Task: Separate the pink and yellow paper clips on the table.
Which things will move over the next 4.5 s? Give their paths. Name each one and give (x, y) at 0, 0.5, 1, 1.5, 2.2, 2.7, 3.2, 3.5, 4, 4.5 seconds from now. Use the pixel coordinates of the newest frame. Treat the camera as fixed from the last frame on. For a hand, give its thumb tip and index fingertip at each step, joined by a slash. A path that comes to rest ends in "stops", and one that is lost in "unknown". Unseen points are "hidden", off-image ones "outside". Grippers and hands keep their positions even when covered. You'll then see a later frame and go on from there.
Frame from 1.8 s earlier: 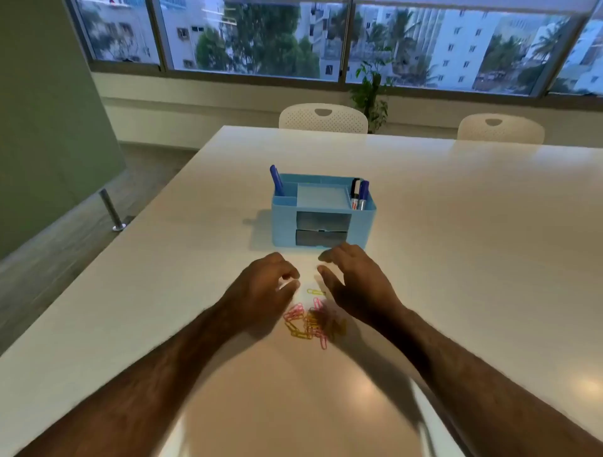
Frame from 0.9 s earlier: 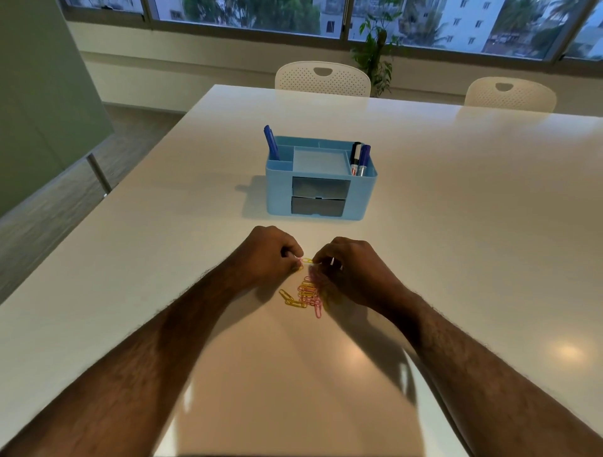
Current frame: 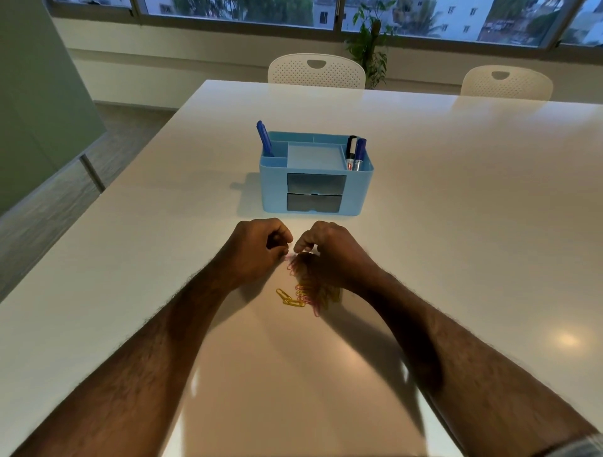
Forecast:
pink paper clips: (301, 281) (308, 283) (308, 284) (305, 288) (301, 274) (278, 255) (279, 250) (285, 257) (293, 255) (293, 259)
left hand: (286, 248)/(289, 240) (292, 254)/(296, 248) (301, 259)/(300, 248) (292, 257)/(291, 250) (281, 254)/(284, 250) (285, 254)/(287, 247) (278, 252)/(282, 239) (310, 265)/(304, 249) (290, 249)/(289, 239) (296, 260)/(298, 254)
right hand: (299, 257)/(293, 246) (314, 255)/(309, 244) (313, 250)/(307, 241) (310, 256)/(303, 248) (325, 251)/(322, 250) (327, 261)/(312, 253) (291, 248)/(283, 241) (331, 268)/(323, 262) (313, 257)/(315, 252) (334, 279)/(328, 269)

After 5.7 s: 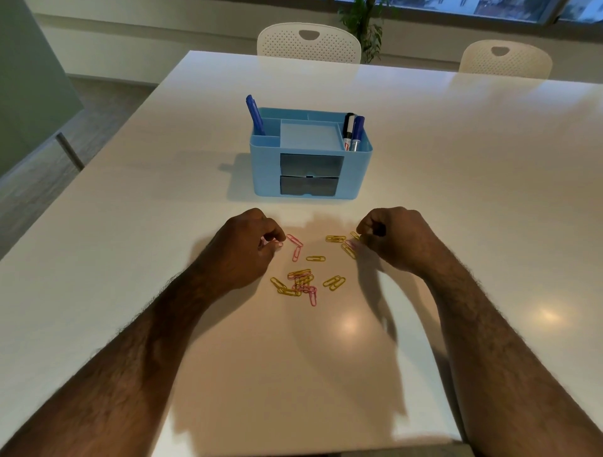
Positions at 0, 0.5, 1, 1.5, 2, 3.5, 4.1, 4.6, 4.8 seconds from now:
yellow paper clips: (320, 269) (321, 269) (319, 271) (302, 281) (302, 281) (300, 283) (318, 260) (328, 255) (301, 282)
left hand: (282, 241)/(283, 234) (283, 241)/(282, 234) (282, 244)/(281, 236) (262, 236)/(269, 215) (279, 240)/(277, 220) (304, 281)/(302, 269) (289, 264)/(291, 258) (299, 258)/(293, 254) (286, 245)/(280, 239)
right hand: (361, 235)/(357, 235) (354, 245)/(360, 241) (360, 244)/(367, 235) (297, 242)/(288, 230) (318, 234)/(311, 222) (302, 264)/(293, 252) (330, 244)/(325, 243) (328, 252)/(325, 247) (301, 277)/(299, 268)

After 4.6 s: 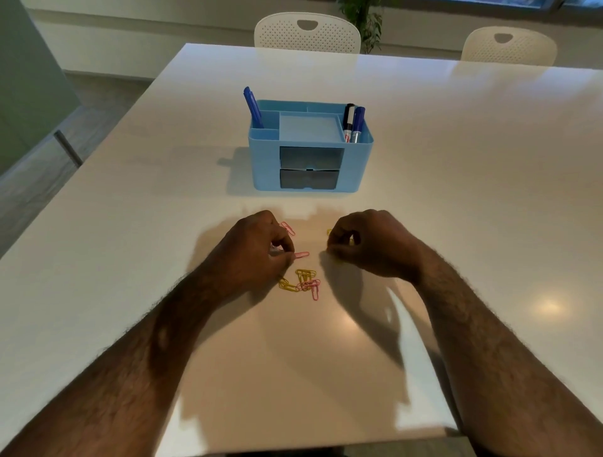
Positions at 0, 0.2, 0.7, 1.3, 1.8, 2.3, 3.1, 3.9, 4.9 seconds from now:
pink paper clips: (287, 239) (284, 237) (284, 232) (284, 232) (284, 232) hidden hidden (267, 242) (281, 239)
yellow paper clips: (330, 249) (303, 277) (308, 272) (312, 255) (324, 246) (336, 237) (359, 243) (368, 245) (348, 252)
left hand: (300, 253)/(294, 248) (287, 239)/(281, 233) (288, 269)/(291, 256) (311, 258)/(310, 246) (273, 221)/(278, 206) (297, 247)/(304, 230) (286, 247)/(292, 234) (262, 225)/(264, 208) (297, 249)/(283, 220)
right hand: (329, 246)/(326, 241) (302, 271)/(300, 263) (309, 261)/(304, 252) (310, 259)/(306, 243) (309, 258)/(302, 251) (324, 247)/(323, 222) (340, 254)/(334, 247) (277, 251)/(268, 244) (346, 259)/(343, 236)

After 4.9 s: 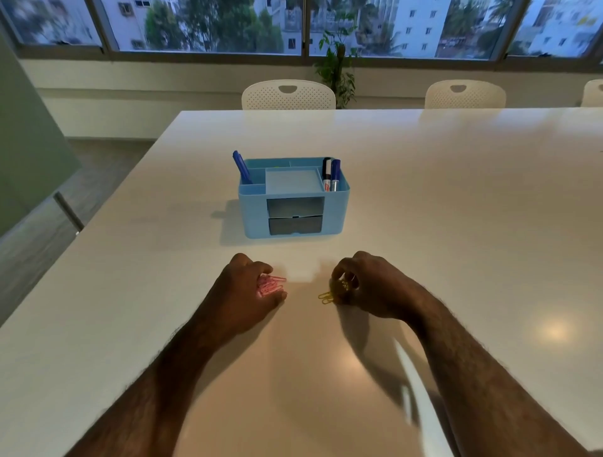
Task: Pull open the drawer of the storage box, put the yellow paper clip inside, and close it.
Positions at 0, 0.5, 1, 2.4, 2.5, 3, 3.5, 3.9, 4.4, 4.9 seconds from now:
yellow paper clips: (336, 290) (340, 294) hidden (336, 289) (337, 288) (340, 292) (320, 226) (302, 201) (300, 222) (300, 222)
translucent gray plastic drawer: (295, 207) (295, 207) (297, 206) (304, 227) stops
left hand: (288, 292)/(273, 265) (285, 235)/(265, 196) (272, 223)/(259, 181) (348, 294)/(342, 273) (347, 289)/(342, 281) (338, 295)/(337, 288) (303, 238)/(305, 232) (289, 207)/(294, 208) (314, 253)/(317, 243) (337, 296)/(335, 290)
right hand: (335, 298)/(331, 276) (288, 231)/(297, 227) (287, 210)/(280, 217) (343, 294)/(340, 273) (343, 289)/(339, 277) (345, 299)/(344, 282) (330, 234)/(326, 229) (312, 196)/(312, 199) (342, 249)/(339, 248) (338, 293)/(334, 293)

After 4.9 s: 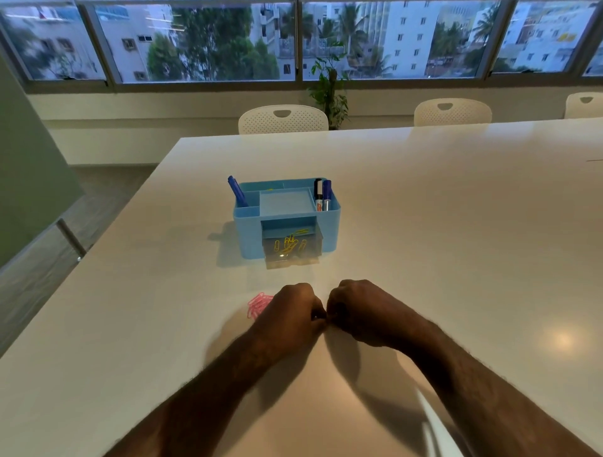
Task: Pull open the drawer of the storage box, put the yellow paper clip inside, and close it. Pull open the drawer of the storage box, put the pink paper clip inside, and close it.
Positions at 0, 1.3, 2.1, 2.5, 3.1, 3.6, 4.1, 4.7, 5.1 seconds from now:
yellow paper clips: (290, 245) (286, 243) (292, 243) (281, 230) (281, 230) (281, 230) (281, 230) hidden hidden
translucent gray plastic drawer: (292, 250) (292, 250) (295, 247) (290, 246) (284, 228) stops
translucent gray plastic drawer: (275, 245) (275, 245) (275, 245) (275, 245) (275, 245) (278, 245) (283, 263) (281, 268) (281, 268)
left hand: (330, 314)/(329, 307) (316, 344)/(312, 326) (285, 235)/(282, 233) (258, 213)/(258, 205) (249, 227)/(250, 210) (253, 235)/(248, 211) (251, 235)/(251, 210) (261, 315)/(266, 305) (265, 318)/(265, 313)
right hand: (331, 311)/(328, 311) (297, 226)/(298, 227) (297, 259)/(292, 265) (290, 247)/(281, 260) (287, 245)/(281, 246) (283, 235)/(279, 244) (287, 261)/(280, 275) (263, 311)/(262, 304) (285, 306)/(279, 300)

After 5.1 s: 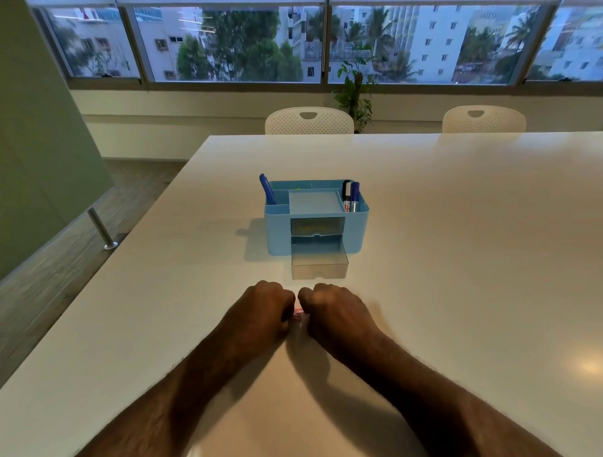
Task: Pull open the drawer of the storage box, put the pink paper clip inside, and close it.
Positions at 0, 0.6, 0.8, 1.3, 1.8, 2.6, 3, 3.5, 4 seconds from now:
pink paper clips: (297, 310) (307, 247) (312, 242) (309, 266) stops
left hand: (292, 314)/(292, 310) (298, 262)/(295, 257) (312, 249)/(306, 246) (285, 269)/(291, 273) (277, 322)/(277, 325) (275, 327)/(282, 323) (293, 332)/(294, 329) (293, 264)/(292, 270) (309, 247)/(304, 240)
right hand: (312, 304)/(306, 298) (327, 239)/(326, 239) (317, 239)/(320, 240) (318, 278)/(315, 286) (303, 304)/(303, 305) (291, 330)/(298, 319) (298, 336)/(305, 323) (318, 272)/(320, 270) (332, 237)/(326, 242)

